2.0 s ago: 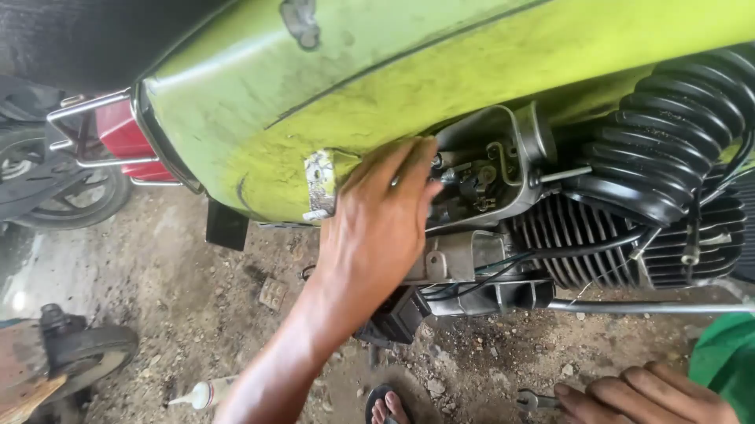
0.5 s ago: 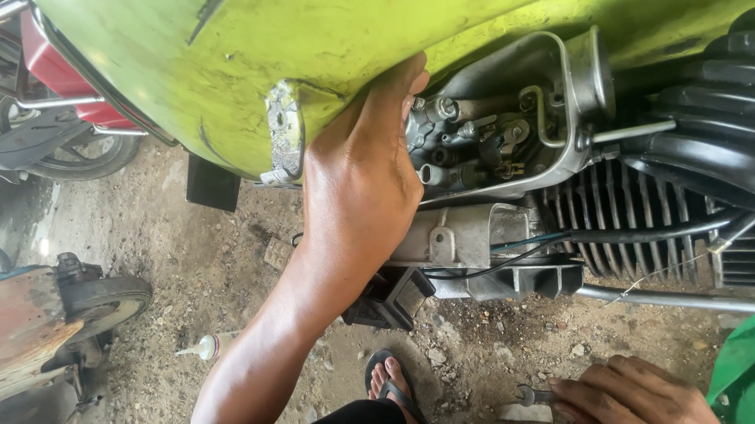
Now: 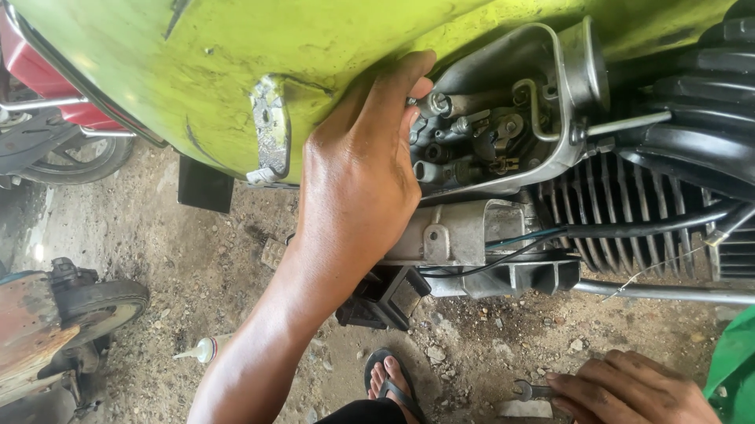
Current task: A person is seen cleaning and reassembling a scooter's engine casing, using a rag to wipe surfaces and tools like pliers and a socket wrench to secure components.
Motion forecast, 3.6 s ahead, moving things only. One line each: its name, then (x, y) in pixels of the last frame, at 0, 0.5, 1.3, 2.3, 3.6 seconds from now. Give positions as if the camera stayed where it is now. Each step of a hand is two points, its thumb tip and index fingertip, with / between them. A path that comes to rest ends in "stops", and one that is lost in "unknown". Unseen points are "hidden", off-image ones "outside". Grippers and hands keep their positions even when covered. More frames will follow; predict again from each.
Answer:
small open-end wrench: (538, 391) (534, 390) (525, 395) (518, 396) (518, 400)
left hand: (405, 115)/(421, 59) (427, 118)/(421, 67) (390, 98)/(401, 65) (395, 105)/(409, 74) (424, 113)/(425, 96)
right hand: (565, 404)/(561, 378) (564, 404)/(554, 376) (559, 409)/(550, 380) (549, 412)/(539, 382) (546, 415)/(539, 389)

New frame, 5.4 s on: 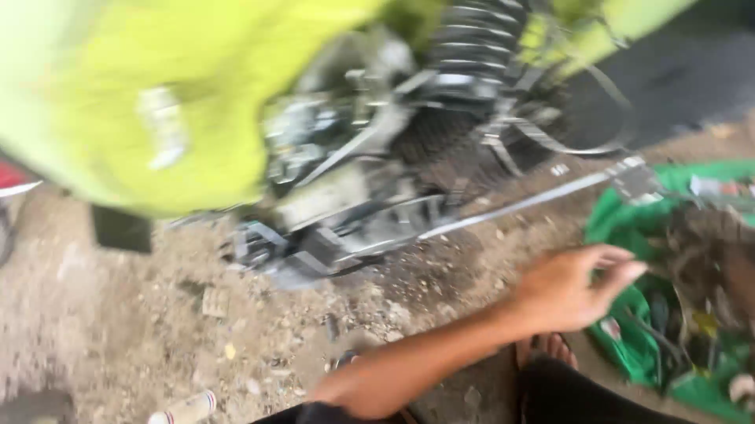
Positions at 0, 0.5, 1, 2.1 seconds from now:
dirty striped rag: (710, 259) (524, 206) (356, 204) (354, 162)
left hand: (625, 271)/(618, 257) (528, 208)/(528, 189) (335, 234)/(324, 191) (414, 207)/(398, 180)

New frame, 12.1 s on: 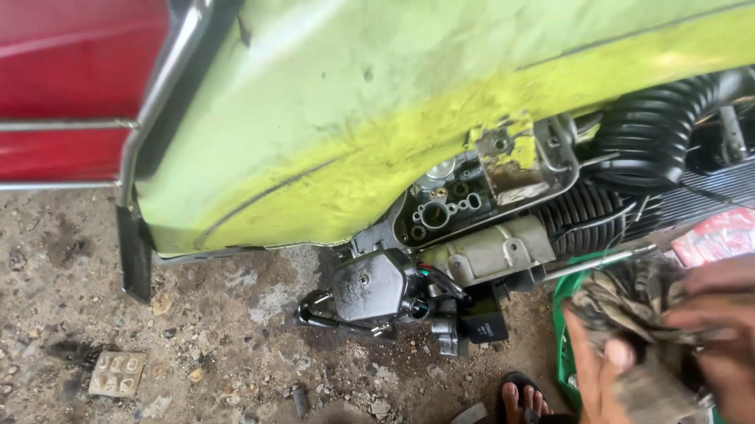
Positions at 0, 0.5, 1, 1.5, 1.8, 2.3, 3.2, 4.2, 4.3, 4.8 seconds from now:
dirty striped rag: (643, 336) outside (741, 420) (638, 404) (649, 403) (640, 398) (634, 401) (631, 401) (631, 401) (638, 403)
right hand: (679, 350)/(672, 321) outside outside/(724, 382) outside/(643, 375) outside/(654, 384) outside/(640, 374) outside/(632, 376) stops

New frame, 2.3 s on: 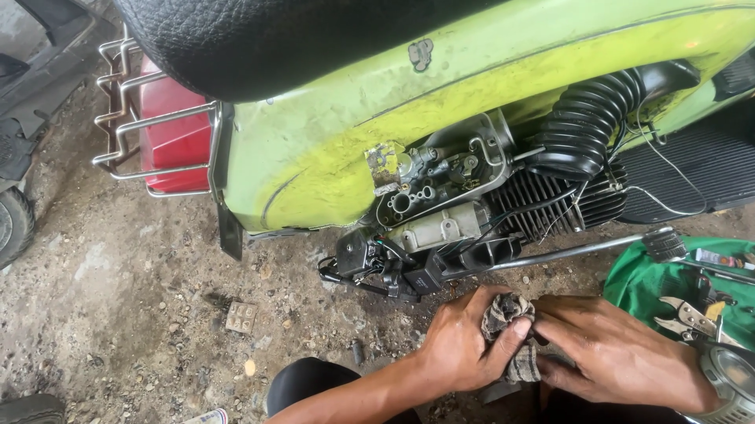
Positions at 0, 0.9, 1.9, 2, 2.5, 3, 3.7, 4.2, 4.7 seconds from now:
dirty striped rag: (512, 333) (508, 335) (506, 335) (506, 335) (508, 335) (501, 347) (489, 341) (489, 339) (481, 342)
left hand: (522, 322)/(507, 285) (516, 323)/(501, 287) (515, 324)/(498, 287) (515, 324)/(499, 287) (515, 324)/(501, 289) (507, 339)/(493, 306) (494, 326)/(481, 297) (492, 322)/(480, 295) (487, 336)/(476, 308)
right hand: (550, 372)/(533, 324) (547, 373)/(530, 327) (547, 373)/(528, 324) (548, 374)/(528, 324) (550, 376)/(528, 326) (542, 377)/(511, 348) (528, 376)/(511, 349) (527, 377)/(505, 342) (513, 188)/(504, 163)

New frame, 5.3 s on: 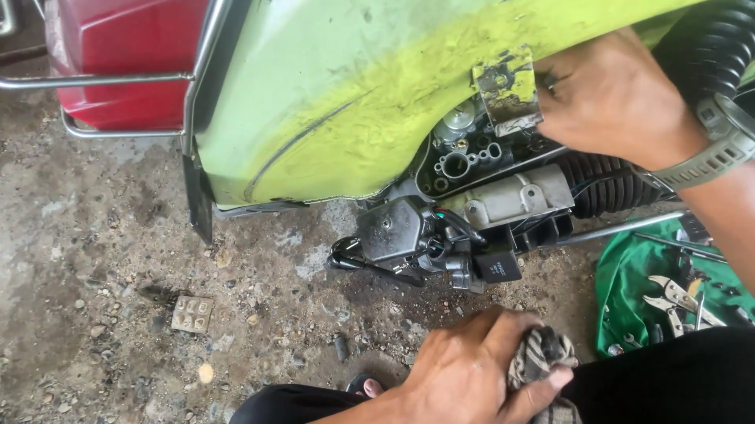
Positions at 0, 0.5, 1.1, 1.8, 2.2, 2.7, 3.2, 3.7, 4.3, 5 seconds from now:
dirty striped rag: (543, 371) (582, 370) (510, 142) (498, 132) (595, 245) (566, 371) (657, 376) (612, 343) (628, 332) outside
left hand: (556, 375)/(530, 319) (547, 423)/(540, 293) outside/(566, 328) outside/(565, 370) (524, 361)/(539, 297) (537, 323)/(569, 318) (624, 352)/(578, 407) (547, 310)/(529, 327) (577, 307)/(549, 327) (648, 346)/(648, 334)
right hand: (546, 73)/(546, 84) (602, 392)/(573, 346) (535, 110)/(563, 90) (552, 92)/(555, 86) (627, 227)/(630, 212) (556, 370)/(550, 340) (646, 370)/(624, 323) (671, 375)/(661, 328) (678, 361)/(676, 317) outside

